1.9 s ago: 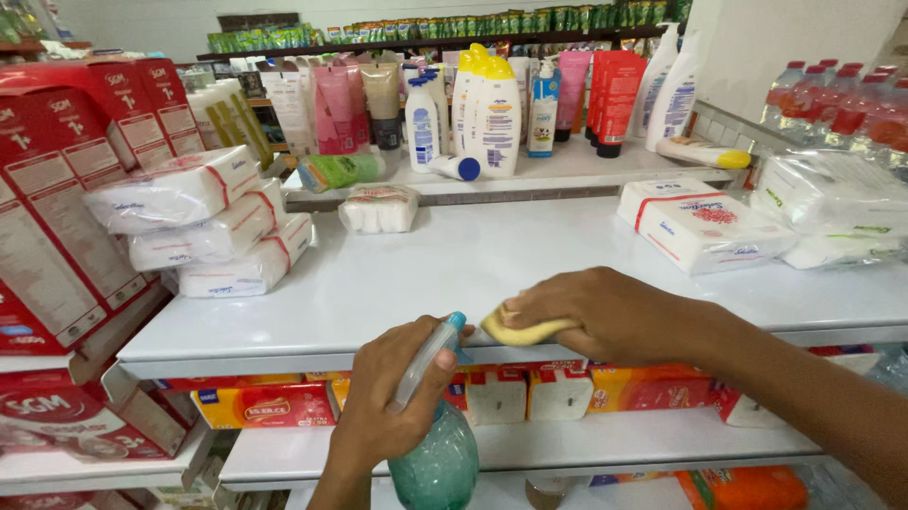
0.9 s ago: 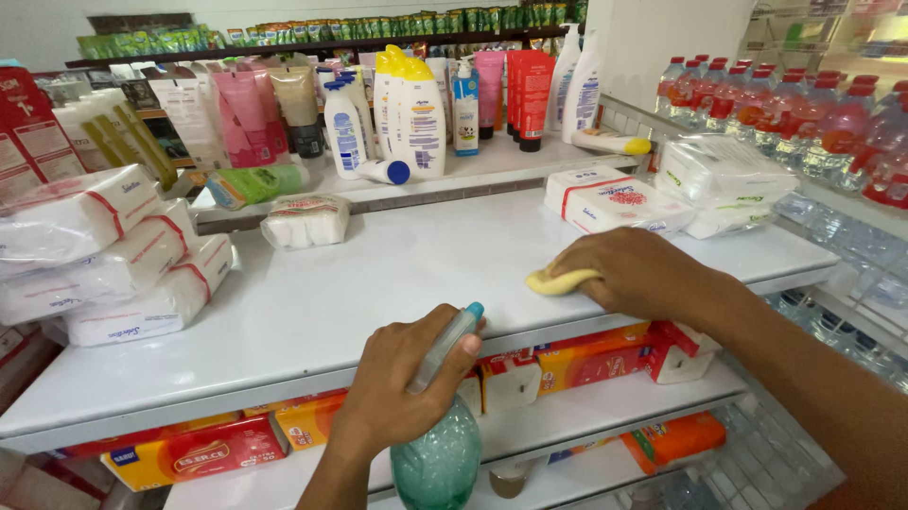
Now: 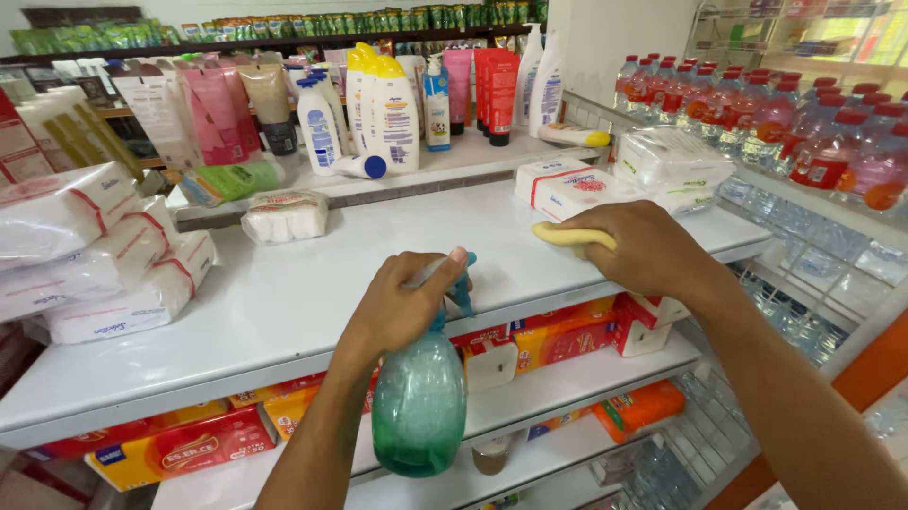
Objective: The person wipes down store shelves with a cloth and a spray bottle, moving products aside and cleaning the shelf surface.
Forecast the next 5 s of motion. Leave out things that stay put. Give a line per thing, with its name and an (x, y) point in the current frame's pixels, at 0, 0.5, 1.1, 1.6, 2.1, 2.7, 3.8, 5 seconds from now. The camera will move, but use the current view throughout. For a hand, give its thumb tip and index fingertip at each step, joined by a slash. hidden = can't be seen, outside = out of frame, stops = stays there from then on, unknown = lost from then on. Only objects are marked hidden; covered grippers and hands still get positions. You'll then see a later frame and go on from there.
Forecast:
green spray bottle: (421, 380) (441, 366) (414, 393) (387, 420) (358, 409) (303, 405) (367, 410) (486, 389)
yellow cloth: (572, 235) (591, 227) (495, 251) (497, 223) (449, 245) (384, 218) (495, 261) (680, 228)
left hand: (465, 255)/(459, 294) (475, 242)/(473, 275) (422, 278)/(435, 300) (426, 334)/(427, 317) (401, 340)/(401, 303) (348, 334)/(355, 301) (419, 341)/(423, 305) (522, 327)/(509, 288)
right hand: (589, 254)/(563, 230) (599, 229)/(586, 195) (512, 270)/(490, 233) (504, 229)/(498, 220) (469, 263)/(442, 243) (387, 228)/(393, 227) (503, 274)/(484, 252) (685, 242)/(675, 225)

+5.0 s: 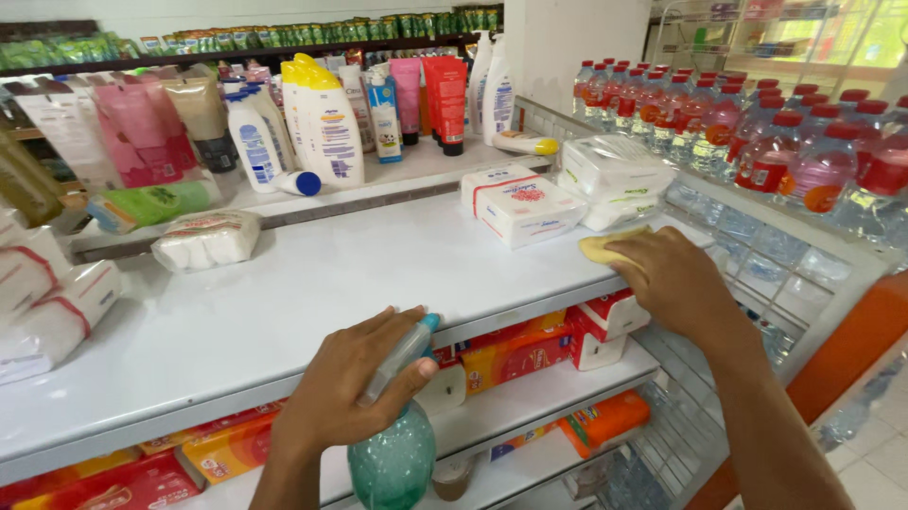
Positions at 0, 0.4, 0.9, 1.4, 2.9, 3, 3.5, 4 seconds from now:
green spray bottle: (392, 439) (375, 439) (342, 448) (377, 455) outside outside outside outside
yellow cloth: (610, 248) (433, 215) (377, 282) (611, 261) outside outside outside outside
left hand: (431, 367)/(425, 321) (407, 353)/(391, 353) (382, 352)/(379, 320) (407, 386)/(417, 332) outside outside outside outside
right hand: (615, 263)/(606, 245) (439, 246)/(436, 222) (389, 283)/(368, 276) (633, 276)/(611, 250) outside outside outside outside

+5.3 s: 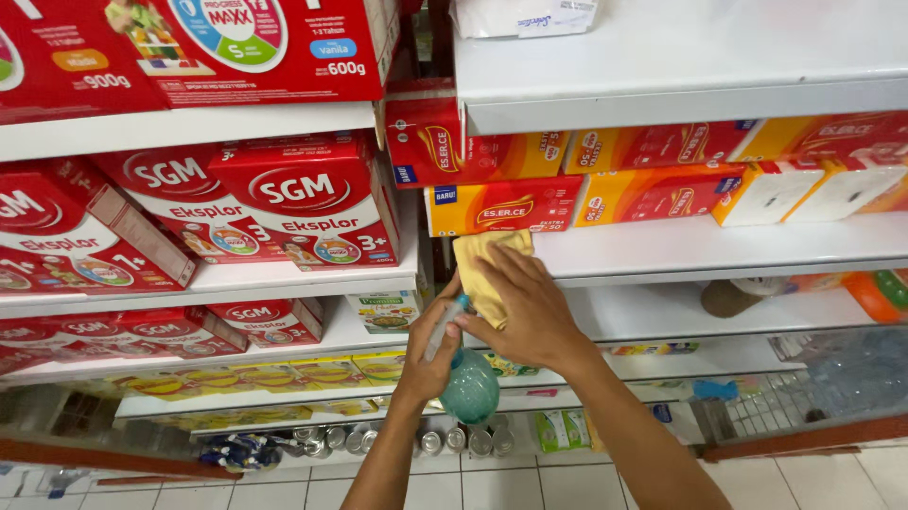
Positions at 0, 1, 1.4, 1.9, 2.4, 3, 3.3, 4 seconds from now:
green spray bottle: (467, 378) (682, 370) (815, 362) outside outside outside outside outside
yellow cloth: (490, 266) (686, 239) (781, 235) outside outside outside outside outside
left hand: (457, 320)/(471, 313) (729, 308)/(706, 277) (864, 311)/(836, 273) outside outside outside outside outside
right hand: (462, 322)/(480, 256) (686, 307)/(689, 247) (796, 303)/(797, 245) outside outside outside outside outside

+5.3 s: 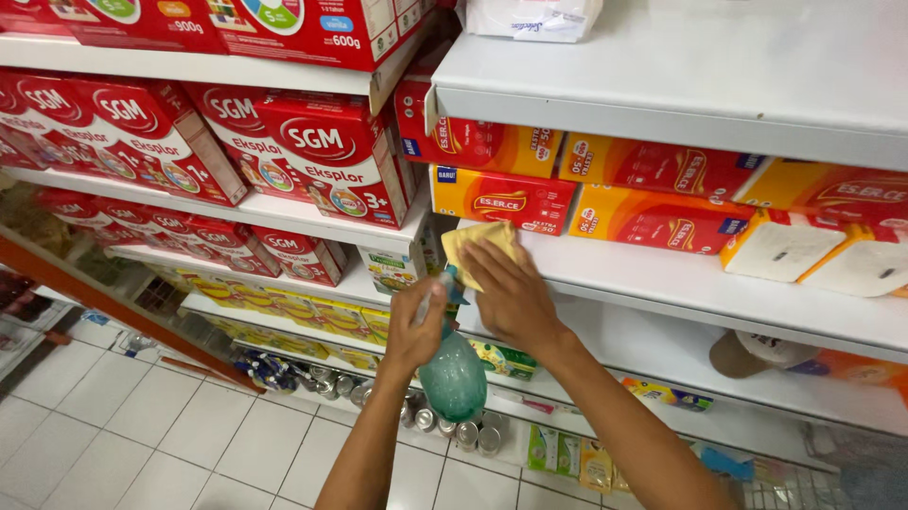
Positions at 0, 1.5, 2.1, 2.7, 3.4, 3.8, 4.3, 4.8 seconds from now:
green spray bottle: (451, 366) (583, 373) (451, 353) (440, 352) (440, 354) (506, 368) (599, 382) (698, 393)
yellow cloth: (478, 248) (731, 289) (480, 233) (539, 266) (478, 250) (573, 275) (800, 330) (757, 305)
left hand: (443, 282)/(454, 284) (602, 320)/(600, 306) (439, 292)/(446, 273) (433, 292)/(449, 273) (436, 302)/(448, 292) (532, 329)/(527, 314) (637, 347)/(631, 328) (733, 357)/(727, 329)
right hand: (485, 292)/(467, 252) (693, 322)/(707, 283) (457, 265)/(456, 230) (533, 311)/(510, 273) (472, 280)/(464, 247) (561, 298)/(565, 267) (792, 336)/(811, 315) (723, 332)/(750, 306)

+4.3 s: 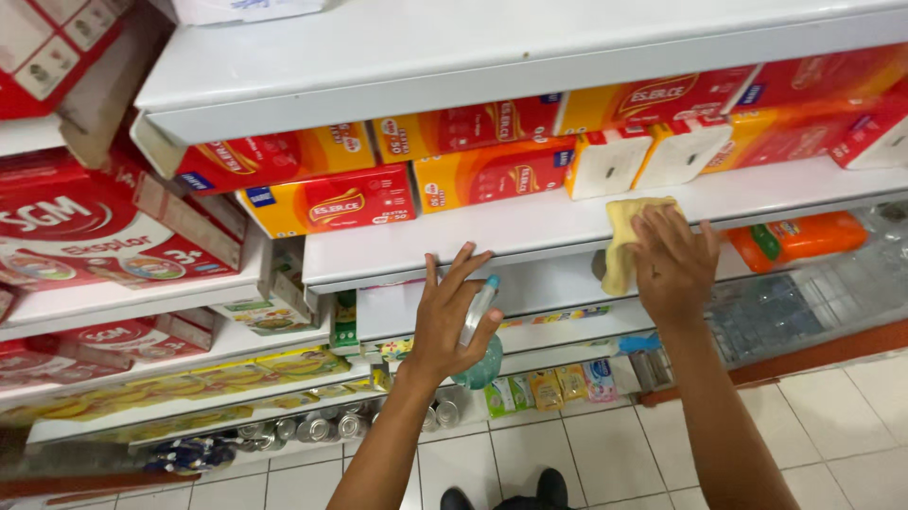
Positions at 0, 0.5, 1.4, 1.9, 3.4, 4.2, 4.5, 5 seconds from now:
green spray bottle: (478, 358) (566, 330) (798, 309) (847, 291) (703, 309) (345, 392) (387, 381) (491, 360)
yellow cloth: (631, 237) (593, 226) (852, 201) (905, 176) (730, 210) (372, 252) (372, 249) (506, 231)
left hand: (500, 311)/(491, 293) (583, 285)/(572, 261) (852, 266)/(820, 232) outside/(885, 215) (735, 281)/(724, 235) (341, 339)/(329, 323) (384, 329)/(361, 305) (509, 309)/(494, 274)
right hand: (627, 244)/(635, 220) (575, 260)/(586, 230) (857, 210)/(880, 182) (870, 219)/outside (714, 248)/(726, 217) (350, 290)/(341, 260) (380, 299)/(353, 267) (508, 271)/(488, 243)

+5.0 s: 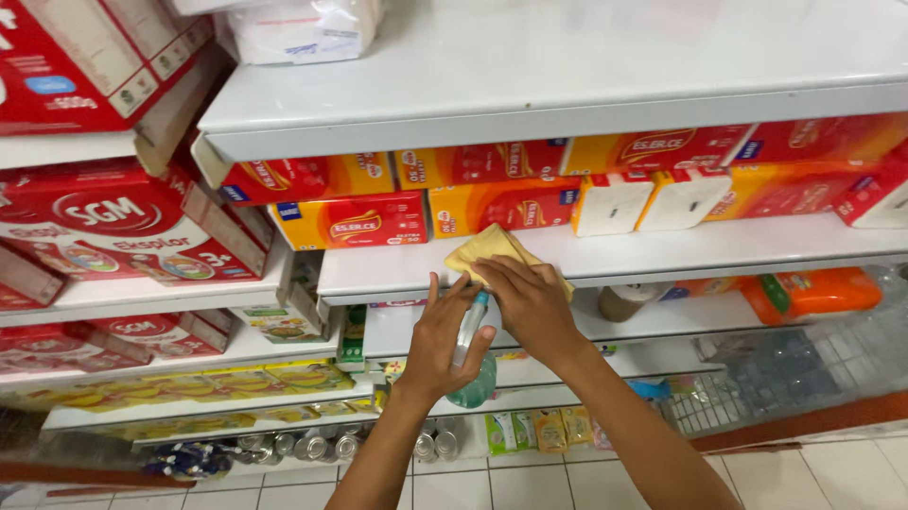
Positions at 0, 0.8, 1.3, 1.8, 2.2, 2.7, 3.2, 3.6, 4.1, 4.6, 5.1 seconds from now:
green spray bottle: (472, 374) (732, 351) (749, 349) (578, 367) (399, 399) (364, 407) (482, 389) (616, 373) (594, 401) (473, 401) (456, 376)
yellow cloth: (497, 255) (782, 233) (884, 231) (605, 257) (433, 278) (380, 297) (500, 278) (669, 265) (704, 351) (519, 317) (518, 331)
left hand: (493, 327)/(481, 293) (807, 316)/(790, 263) (799, 311)/(781, 276) (591, 329)/(573, 305) (394, 359)/(384, 339) (353, 363)/(345, 337) (493, 349)/(477, 323) (651, 343)/(633, 317) (605, 373)/(602, 357) (482, 391)/(465, 362) (428, 367)/(416, 341)
right hand: (497, 293)/(479, 265) (797, 265)/(796, 235) (877, 249)/(881, 227) (600, 291)/(601, 266) (422, 317)/(412, 294) (373, 341)/(353, 327) (488, 321)/(475, 309) (657, 293)/(655, 286) (704, 358)/(715, 354) (507, 349)/(504, 333) (500, 385)/(491, 388)

